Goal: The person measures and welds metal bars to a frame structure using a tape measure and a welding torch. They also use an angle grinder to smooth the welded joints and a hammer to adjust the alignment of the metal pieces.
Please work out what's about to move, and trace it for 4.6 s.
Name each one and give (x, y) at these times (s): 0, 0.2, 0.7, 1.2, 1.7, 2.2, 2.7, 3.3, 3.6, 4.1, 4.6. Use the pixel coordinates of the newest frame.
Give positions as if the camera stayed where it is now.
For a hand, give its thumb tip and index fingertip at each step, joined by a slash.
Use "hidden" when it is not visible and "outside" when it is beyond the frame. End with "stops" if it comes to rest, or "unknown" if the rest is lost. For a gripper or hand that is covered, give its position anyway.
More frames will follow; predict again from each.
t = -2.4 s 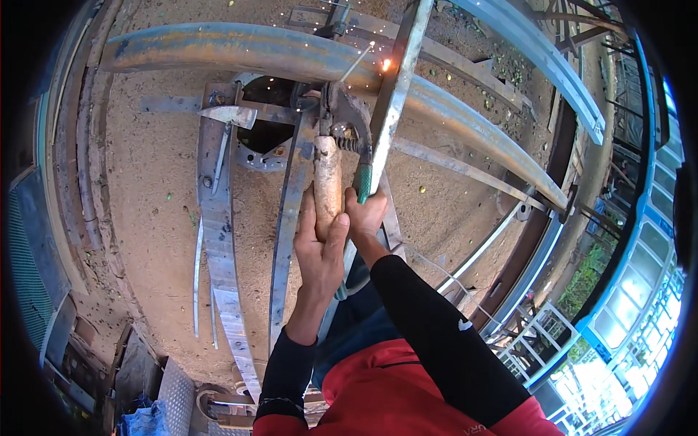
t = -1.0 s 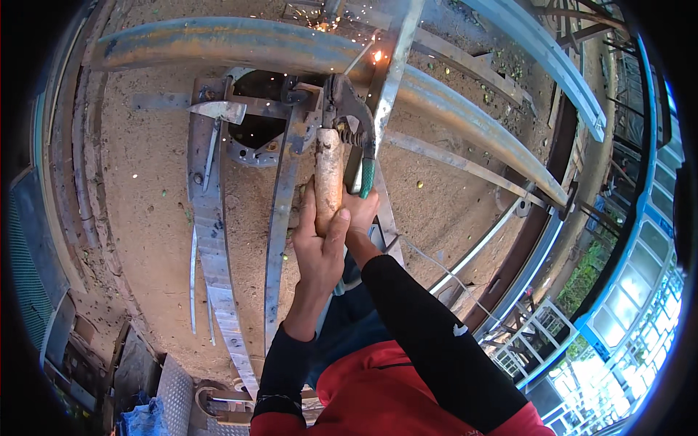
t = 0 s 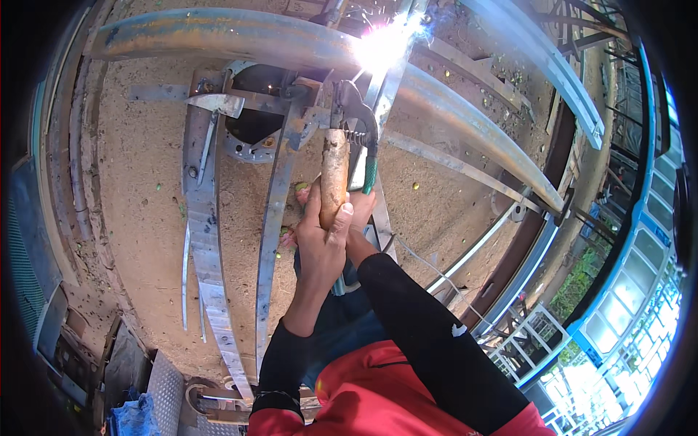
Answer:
welding electrode holder with cable: (337, 156) (336, 155) (339, 159) (340, 157) (341, 158) (323, 177) (334, 173) stops
left hand: (348, 207)/(330, 178) (346, 205)/(328, 178) (351, 209)/(331, 180) (351, 208)/(331, 179) (353, 210)/(336, 182) (341, 230)/(314, 202) (346, 219)/(327, 194) stops

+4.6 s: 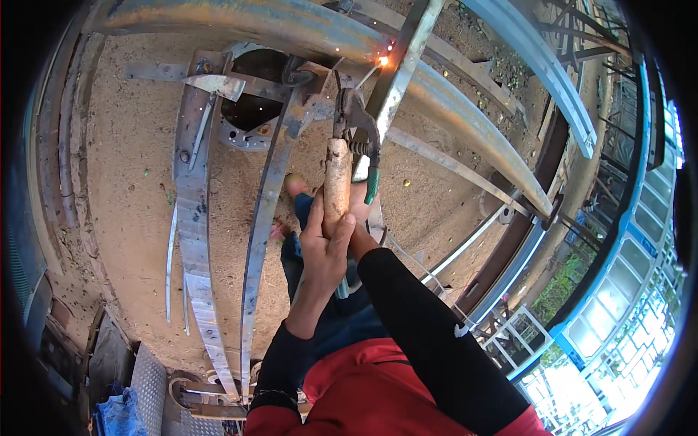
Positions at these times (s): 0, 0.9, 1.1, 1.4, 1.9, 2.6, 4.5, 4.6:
welding electrode holder with cable: (339, 163) (334, 160) (339, 160) (342, 159) (337, 163) (339, 159) (259, 336) (258, 343)
left hand: (349, 214)/(329, 185) (346, 214)/(321, 179) (350, 210)/(325, 179) (351, 210)/(329, 181) (348, 213)/(325, 181) (346, 209)/(328, 180) (310, 350)/(292, 332) (309, 355)/(291, 339)
right hand: (335, 170)/(347, 174) (342, 167)/(348, 174) (336, 166)/(338, 171) (342, 167)/(348, 173) (340, 168)/(349, 173) (341, 171)/(350, 178) (345, 151)/(354, 154) (342, 158)/(348, 155)

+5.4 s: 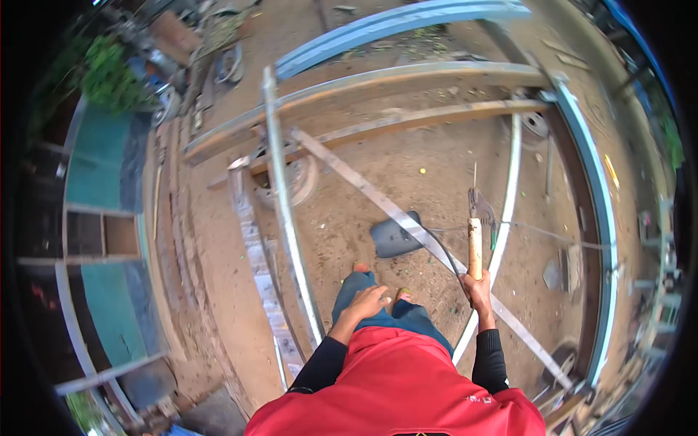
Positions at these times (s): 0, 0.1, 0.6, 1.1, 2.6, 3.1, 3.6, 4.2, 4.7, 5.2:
welding electrode holder with cable: (476, 234) (519, 258) hidden hidden (666, 222) (601, 175) (576, 180) stops
large rusty C-clamp: hidden hidden (542, 66) (542, 66) (542, 66) (542, 66) (542, 66) (542, 66) (520, 60) (522, 60)
left hand: (388, 298)/(385, 288) (385, 304)/(384, 297) (458, 268)/(460, 260) (590, 265)/(590, 258) (605, 150)/(605, 151) (570, 142)/(568, 144) (571, 163)/(566, 166) (536, 75)/(532, 80) (512, 42)/(513, 46) (516, 45)/(514, 48)
right hand: (461, 275)/(467, 280) (508, 291)/(505, 300) unknown

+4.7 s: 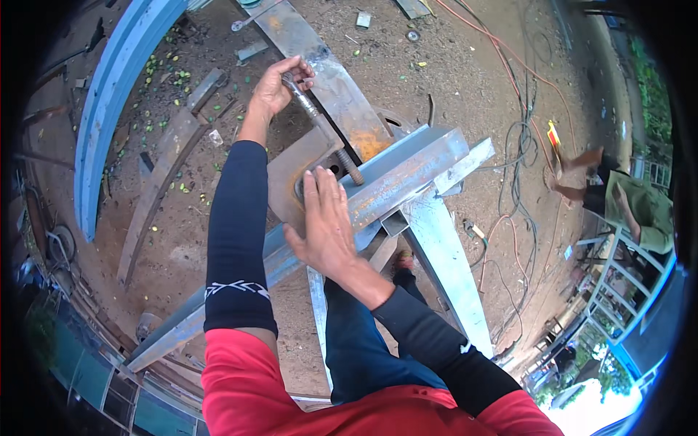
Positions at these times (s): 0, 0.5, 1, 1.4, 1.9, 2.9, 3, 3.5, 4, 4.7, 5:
large rusty C-clamp: (289, 180) (302, 181) (294, 190) (284, 196) (318, 183) (311, 199) (281, 197) (350, 295) (325, 349) (282, 325) (282, 325)
left hand: (282, 55)/(288, 65) (296, 58)/(289, 80) (291, 82)/(299, 87) (282, 98)/(284, 104) (278, 146)/(287, 144) (244, 334)/(223, 301) (208, 324)/(193, 293) (270, 367)/(296, 345) (302, 408)/(315, 407) (417, 364)/(415, 357) (360, 365)/(355, 362)
right hand: (297, 230)/(316, 178) (299, 232)/(299, 176) (297, 232)/(299, 175) (299, 227)/(312, 189) (315, 225)/(331, 201) (230, 205)/(217, 197) (208, 231)/(198, 209) (285, 396)/(267, 354) (321, 420)/(309, 405) (455, 380)/(455, 374) (416, 403)/(417, 397)

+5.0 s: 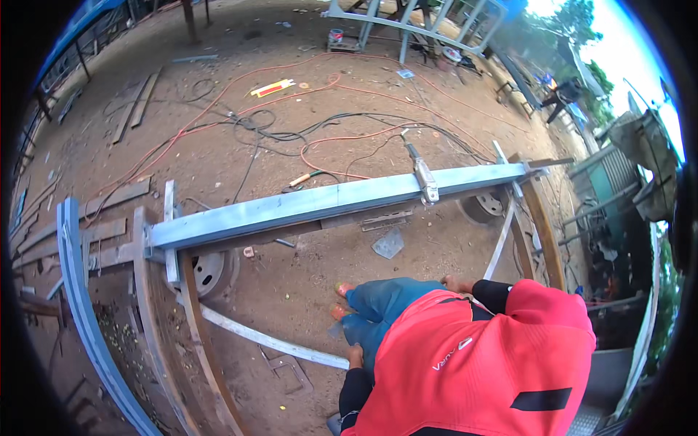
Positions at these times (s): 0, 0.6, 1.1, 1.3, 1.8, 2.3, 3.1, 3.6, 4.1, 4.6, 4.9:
large dark steel C-clamp: (531, 174) (531, 174) (531, 174) (531, 174) (531, 174) (531, 174) (523, 175) (522, 176) (517, 176) (508, 207) (514, 208)
left hand: (362, 335)/(360, 338) (359, 272)/(360, 276) (424, 258)/(421, 261) (456, 240)/(452, 244) (538, 197)/(536, 199) (561, 184)/(558, 187) (552, 202)/(552, 201) (554, 203)/(553, 201) (551, 203)/(549, 200) (552, 201)/(550, 198) (559, 205)/(558, 198)
right hand: (450, 299)/(451, 294) (466, 332)/(464, 328) (469, 347)/(465, 345) (483, 316)/(479, 315) (545, 274)/(543, 273) (555, 211)/(553, 211) (548, 196)/(545, 196) stops

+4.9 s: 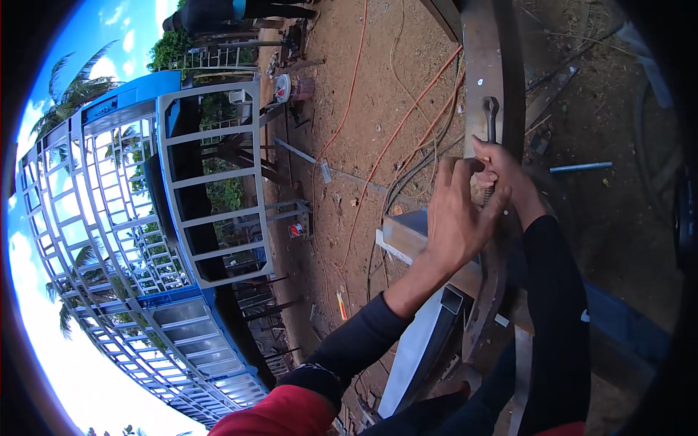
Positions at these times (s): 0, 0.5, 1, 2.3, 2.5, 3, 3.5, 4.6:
large dark steel C-clamp: (491, 278) (493, 261) (403, 260) (605, 344) stops
left hand: (517, 193)/(486, 165) (503, 304)/(493, 263) (448, 310)/(454, 289) (435, 425)/(451, 417) (404, 413)/(414, 408) outside outside outside
right hand: (484, 133)/(495, 153) (478, 124)/(493, 144) (468, 124)/(480, 143) outside outside (529, 413)/(530, 406) outside (379, 415)/(377, 409)

